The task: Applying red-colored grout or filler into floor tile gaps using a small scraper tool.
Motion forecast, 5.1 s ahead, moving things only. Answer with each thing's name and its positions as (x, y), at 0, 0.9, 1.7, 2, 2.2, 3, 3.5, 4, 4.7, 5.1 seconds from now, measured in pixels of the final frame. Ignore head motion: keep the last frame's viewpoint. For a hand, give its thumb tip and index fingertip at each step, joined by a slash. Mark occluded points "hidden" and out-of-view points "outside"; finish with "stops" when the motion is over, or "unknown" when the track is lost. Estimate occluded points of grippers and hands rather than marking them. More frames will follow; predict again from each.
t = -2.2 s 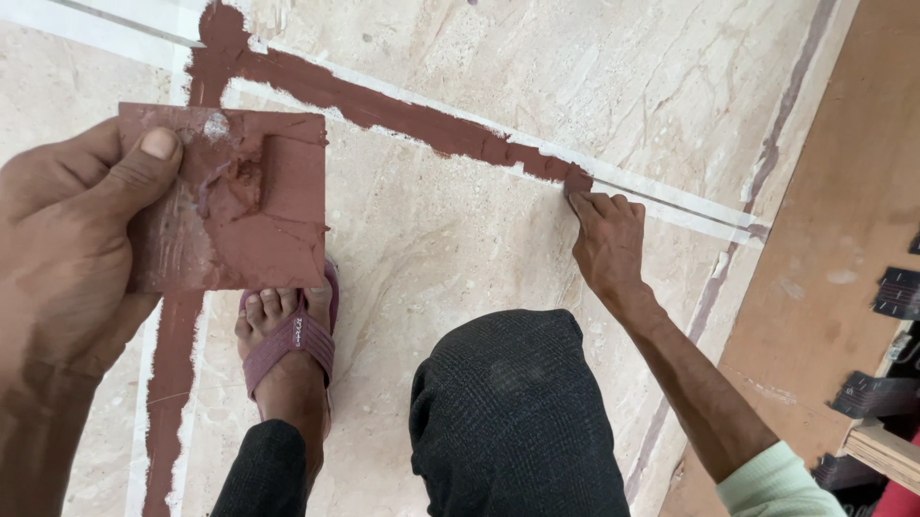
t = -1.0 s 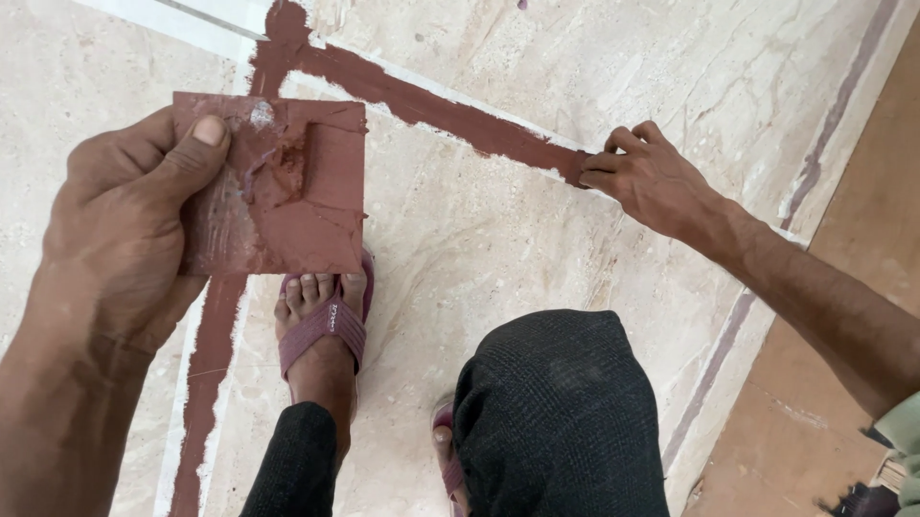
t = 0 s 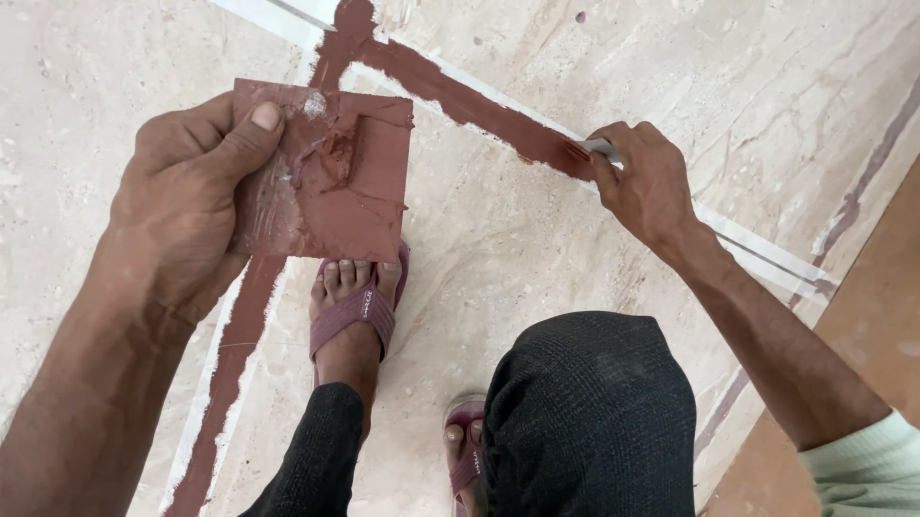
large grout-covered rectangular plate: (321, 171) (327, 171) (310, 179) (327, 175) (346, 170) (356, 163) (365, 166) (374, 165) (468, 175) (468, 172)
small metal scraper: (595, 151) (606, 175) (595, 176) (653, 198) (697, 215) (688, 210) (662, 212) (709, 221) (547, 163) (564, 184)
left hand: (266, 111)/(314, 129) (276, 107)/(324, 125) (255, 117)/(307, 127) (279, 111)/(324, 128) (300, 105)/(338, 126) (322, 96)/(362, 102) (333, 100)/(369, 103) (349, 104)/(385, 114) (426, 115)/(473, 130) (426, 101)/(464, 120)
right hand: (597, 157)/(598, 145) (604, 175)/(595, 170) (620, 187)/(597, 184) (687, 207)/(655, 206) (718, 218)/(697, 211) (691, 215)/(688, 203) (661, 232)/(657, 216) (717, 230)/(717, 216) (559, 200)/(556, 182) (596, 212)/(578, 208)

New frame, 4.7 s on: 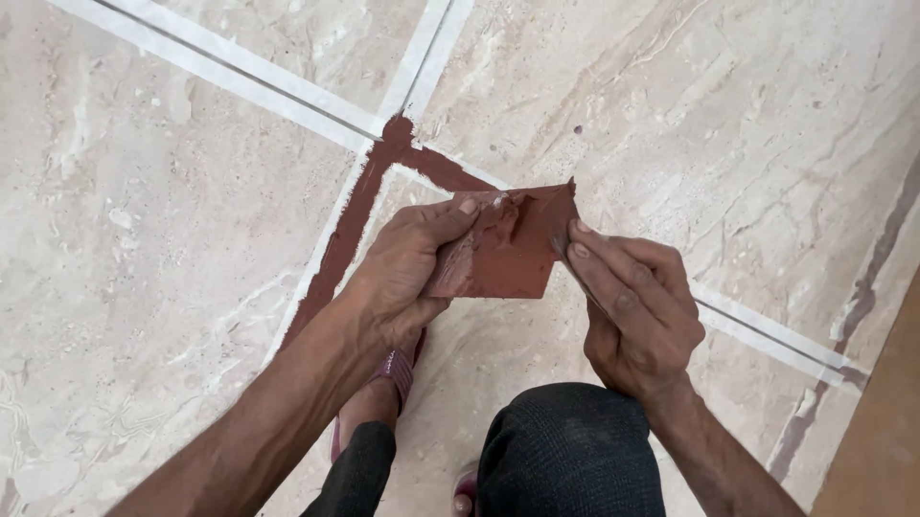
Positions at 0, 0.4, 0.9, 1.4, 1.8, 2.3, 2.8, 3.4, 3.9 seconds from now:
large grout-covered rectangular plate: (500, 244) (500, 242) (506, 223) (512, 216) (505, 223) (499, 228) (447, 216) (407, 222) (402, 223)
small metal scraper: (565, 237) (579, 254) (673, 231) (617, 248) (591, 226) (557, 247) (694, 284) (718, 294) (707, 296)
left hand: (470, 198)/(506, 210) (471, 188)/(499, 202) (475, 170)/(504, 192) (469, 155)/(503, 171) (487, 164)/(501, 192) (485, 168)/(497, 197) (422, 162)/(454, 167) (389, 169)/(408, 186) (385, 168)/(407, 183)
right hand: (575, 267)/(572, 252) (606, 278)/(590, 273) (677, 241)/(667, 224) (636, 245)/(621, 230) (646, 255)/(609, 243) (595, 278)/(558, 243) (690, 293)/(674, 277) (725, 302)/(718, 288) (710, 314)/(704, 294)

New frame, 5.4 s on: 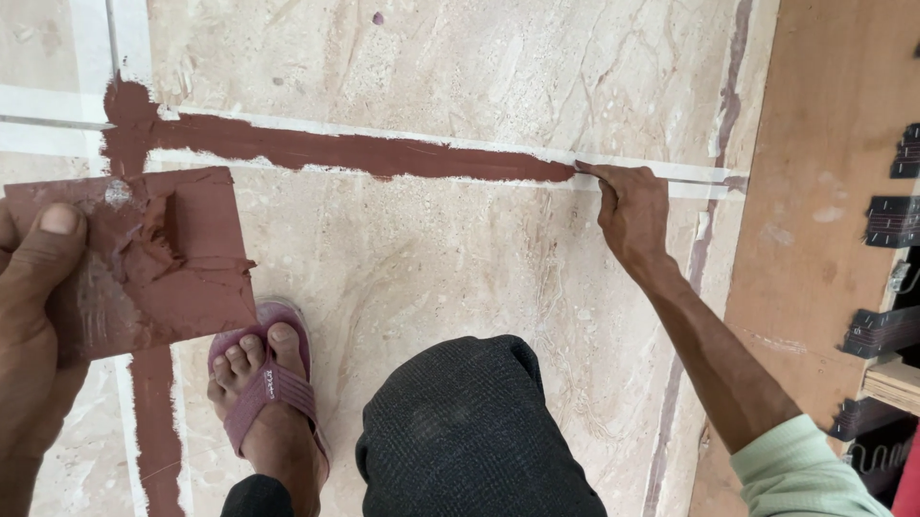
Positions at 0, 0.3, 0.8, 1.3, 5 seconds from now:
large grout-covered rectangular plate: (137, 264) (133, 262) (220, 240) (240, 203) hidden
small metal scraper: (594, 172) (579, 183) (513, 180) (293, 201) (645, 171)
left hand: (58, 211)/(116, 216) (61, 209)/(128, 220) (145, 182)/(203, 179) (149, 148)/(216, 185) unknown
right hand: (601, 182)/(585, 166) (586, 207)/(578, 185) (534, 185)/(507, 161) (291, 218)/(269, 195) (653, 169)/(657, 163)

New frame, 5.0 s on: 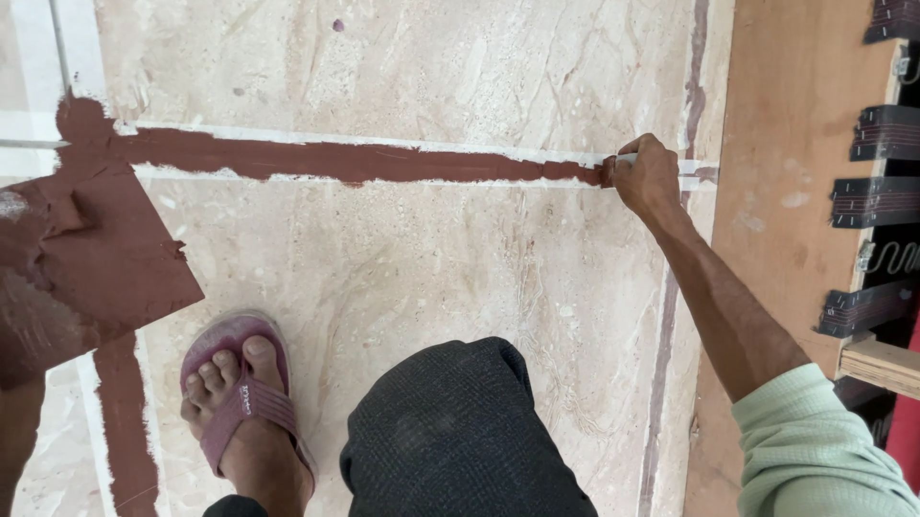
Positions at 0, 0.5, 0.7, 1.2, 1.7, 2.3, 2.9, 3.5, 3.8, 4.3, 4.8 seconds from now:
large grout-covered rectangular plate: hidden hidden hidden (134, 235) (255, 218) (248, 205) (249, 209) (259, 209) (263, 208) (288, 201) (353, 187)
small metal scraper: (617, 167) (565, 172) (540, 170) (469, 233) (611, 253) (628, 216) (615, 210) (634, 215) (625, 214) (669, 199) (439, 184)
right hand: (624, 163)/(627, 158) (572, 171)/(574, 160) (539, 169)/(539, 162) (487, 231)/(472, 212) (636, 251)/(602, 244) (622, 227)/(627, 211) (612, 222)/(616, 206) (631, 225)/(632, 207) (627, 228)/(627, 210) (657, 213)/(662, 193) (436, 208)/(420, 162)

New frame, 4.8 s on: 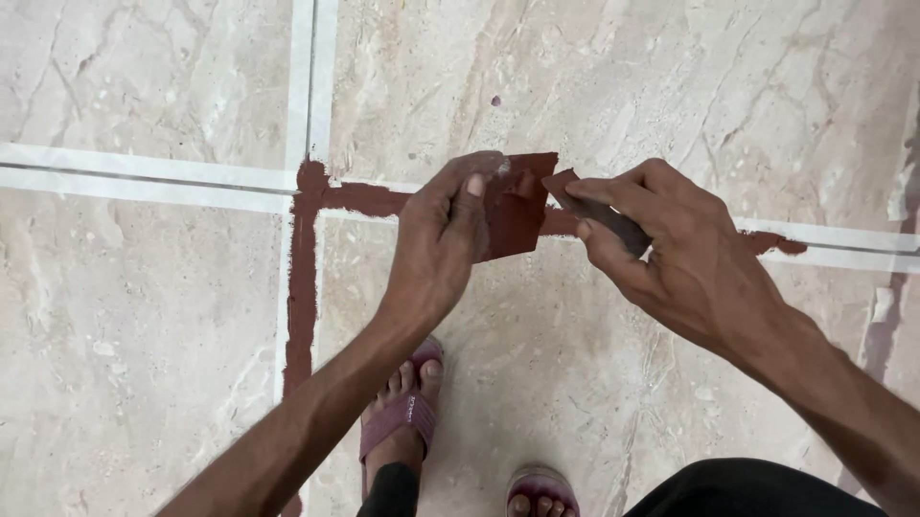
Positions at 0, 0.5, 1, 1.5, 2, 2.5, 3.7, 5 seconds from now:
large grout-covered rectangular plate: (509, 207) (524, 187) (553, 177) (558, 190) (510, 197) (502, 208) (489, 211) (477, 211)
small metal scraper: (592, 211) (599, 223) (618, 242) (610, 241) (898, 280) (850, 260) (854, 262) (908, 262)
left hand: (481, 174)/(505, 166) (500, 163)/(521, 152) (532, 144)/(556, 131) (535, 161)/(560, 150) (487, 159)/(514, 179) (469, 167)/(496, 182) (458, 170)/(484, 188) (442, 174)/(468, 187)
right hand: (585, 234)/(576, 188) (598, 240)/(577, 210) (607, 265)/(590, 226) (603, 263)/(589, 220) (890, 293)/(883, 260) (840, 269)/(853, 246) (848, 286)/(856, 266) (918, 274)/(899, 263)

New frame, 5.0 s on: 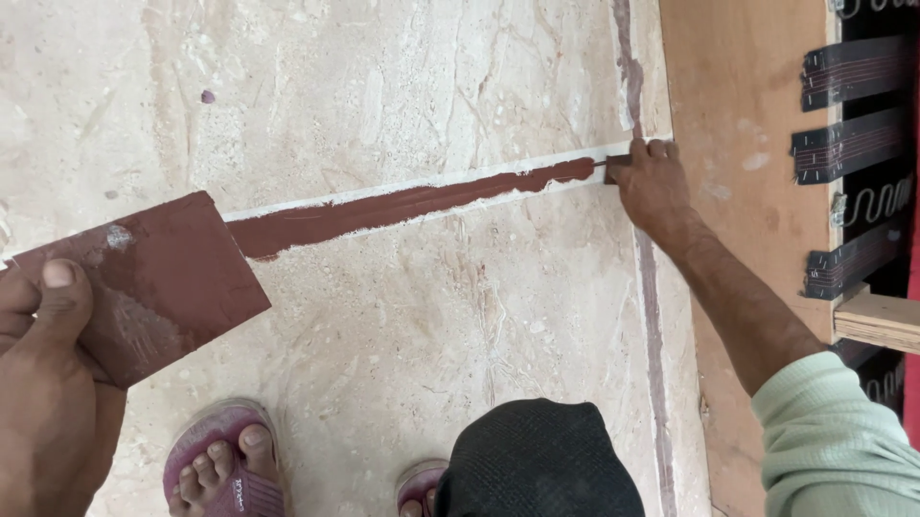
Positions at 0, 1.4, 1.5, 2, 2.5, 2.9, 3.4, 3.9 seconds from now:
small metal scraper: (618, 169) (564, 174) (559, 174) (565, 168) (519, 198) (612, 190) (608, 163) (604, 171)
left hand: (47, 264)/(119, 262) (42, 266)/(122, 257) (41, 267)/(118, 258) (43, 267)/(118, 259) (49, 269)/(123, 262) (49, 267)/(129, 257) (76, 261)/(119, 254) (80, 264)/(122, 253)
right hand: (626, 177)/(614, 172) (574, 190)/(561, 172) (573, 187)/(555, 171) (560, 176)/(566, 170) (518, 205)/(524, 207) (614, 206)/(612, 183) (601, 174)/(613, 157) (598, 186)/(608, 168)

